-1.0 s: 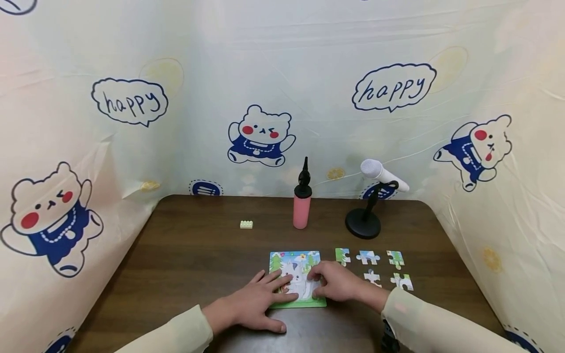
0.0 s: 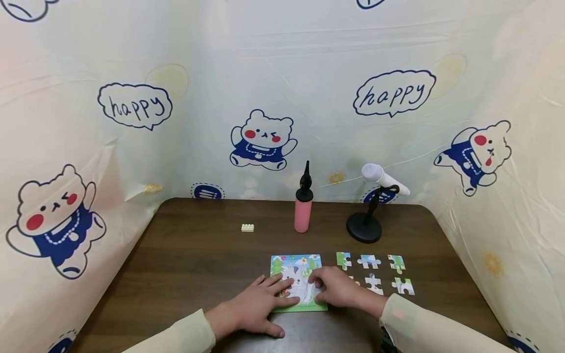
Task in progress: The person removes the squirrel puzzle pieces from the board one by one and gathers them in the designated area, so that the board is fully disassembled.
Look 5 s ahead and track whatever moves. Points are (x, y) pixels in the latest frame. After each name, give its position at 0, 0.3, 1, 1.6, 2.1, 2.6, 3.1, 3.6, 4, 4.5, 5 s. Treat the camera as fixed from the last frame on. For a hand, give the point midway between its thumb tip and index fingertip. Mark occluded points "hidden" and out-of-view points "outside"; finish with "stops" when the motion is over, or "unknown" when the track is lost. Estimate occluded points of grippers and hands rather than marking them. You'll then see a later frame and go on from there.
green and white corner puzzle piece: (314, 297) (315, 295) (343, 291) (399, 307) (409, 316) stops
right hand: (304, 294) (303, 292) (333, 282) (390, 298) (401, 307) (400, 308) (381, 294) (310, 283) (289, 290) stops

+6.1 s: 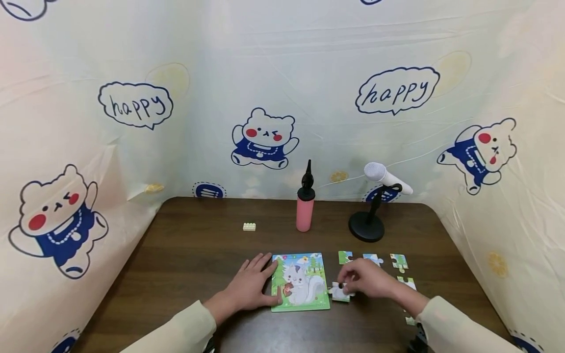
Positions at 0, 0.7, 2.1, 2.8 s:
mostly white edge puzzle piece: (340, 292) (381, 315) (373, 311) hidden
left hand: (272, 282) (272, 281) (267, 264) (267, 267)
right hand: (332, 288) (374, 311) (293, 283) (271, 296)

